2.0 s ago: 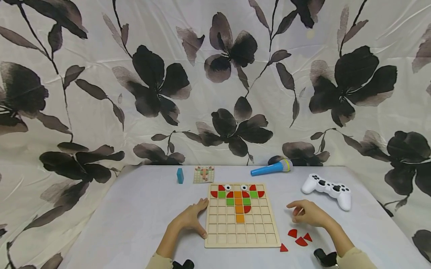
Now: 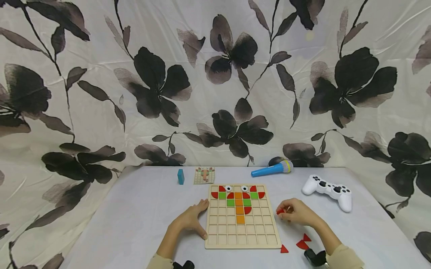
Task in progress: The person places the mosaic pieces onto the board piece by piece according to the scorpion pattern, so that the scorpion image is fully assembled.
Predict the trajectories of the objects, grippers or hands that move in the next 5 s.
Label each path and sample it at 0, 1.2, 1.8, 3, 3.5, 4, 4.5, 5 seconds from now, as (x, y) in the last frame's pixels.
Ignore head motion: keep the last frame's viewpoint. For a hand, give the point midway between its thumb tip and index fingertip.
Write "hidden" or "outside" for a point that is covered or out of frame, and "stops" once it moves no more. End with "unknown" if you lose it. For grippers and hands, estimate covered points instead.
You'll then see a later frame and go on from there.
red quarter-circle tile: (280, 211) (244, 184) (232, 199) (230, 209) stops
right hand: (270, 214) (237, 183) (227, 197) (225, 211) (227, 205) (270, 205) (289, 229) (273, 241)

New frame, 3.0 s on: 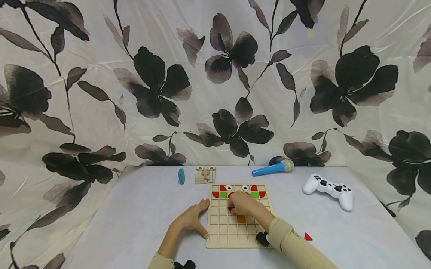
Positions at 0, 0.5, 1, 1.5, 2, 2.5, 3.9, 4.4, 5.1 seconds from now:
red quarter-circle tile: (303, 243) (303, 243) (303, 243) (303, 243) hidden hidden (301, 240) (287, 222) (250, 206)
red triangle tile: (285, 249) (285, 249) (285, 249) (285, 249) (284, 248) hidden (290, 234) stops
right hand: (226, 210) (228, 204) (271, 205) (290, 229) (274, 241) (276, 242) (295, 241) (277, 222) (242, 204)

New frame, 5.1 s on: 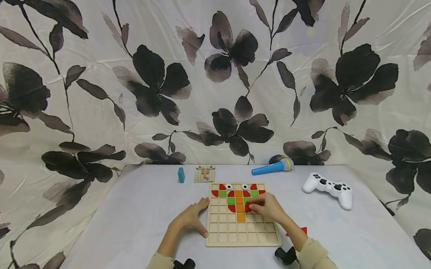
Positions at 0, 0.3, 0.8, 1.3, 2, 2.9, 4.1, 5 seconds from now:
red quarter-circle tile: (249, 205) (244, 208) (239, 220) (240, 221) (240, 220) (240, 222) (239, 227) (240, 226)
right hand: (242, 203) (237, 205) (232, 217) (233, 224) (231, 220) (232, 223) (236, 229) (233, 226)

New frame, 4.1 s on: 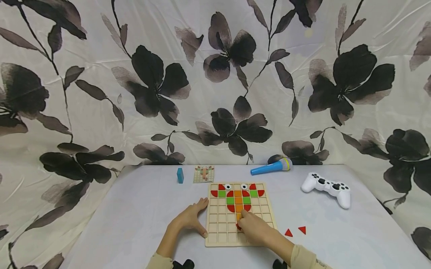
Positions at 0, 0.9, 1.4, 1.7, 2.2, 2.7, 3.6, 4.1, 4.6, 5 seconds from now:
right hand: (235, 229) (232, 226) (231, 227) (233, 227) (233, 226) (238, 221) (280, 235) (281, 235) (280, 235) (275, 234)

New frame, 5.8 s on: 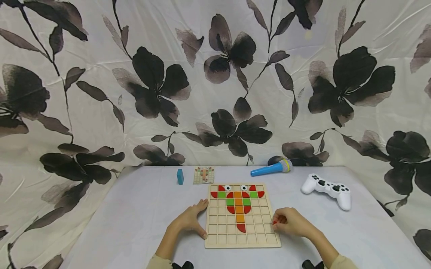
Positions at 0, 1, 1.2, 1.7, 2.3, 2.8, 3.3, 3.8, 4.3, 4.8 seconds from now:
red triangle tile: (275, 221) (247, 224) (247, 226) (248, 227) stops
right hand: (266, 224) (240, 224) (239, 226) (239, 228) (239, 229) (240, 230) (242, 226) (239, 228) stops

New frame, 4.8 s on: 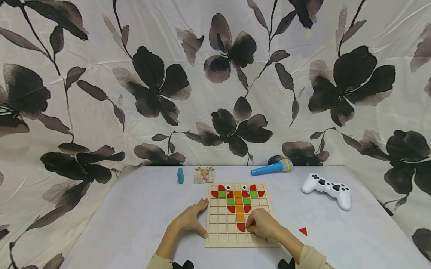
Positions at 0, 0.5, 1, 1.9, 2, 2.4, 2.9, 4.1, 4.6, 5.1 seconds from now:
right hand: (240, 229) (240, 227) (237, 224) (231, 227) (231, 227) (236, 223) (242, 226) (266, 216) (292, 233) (296, 234)

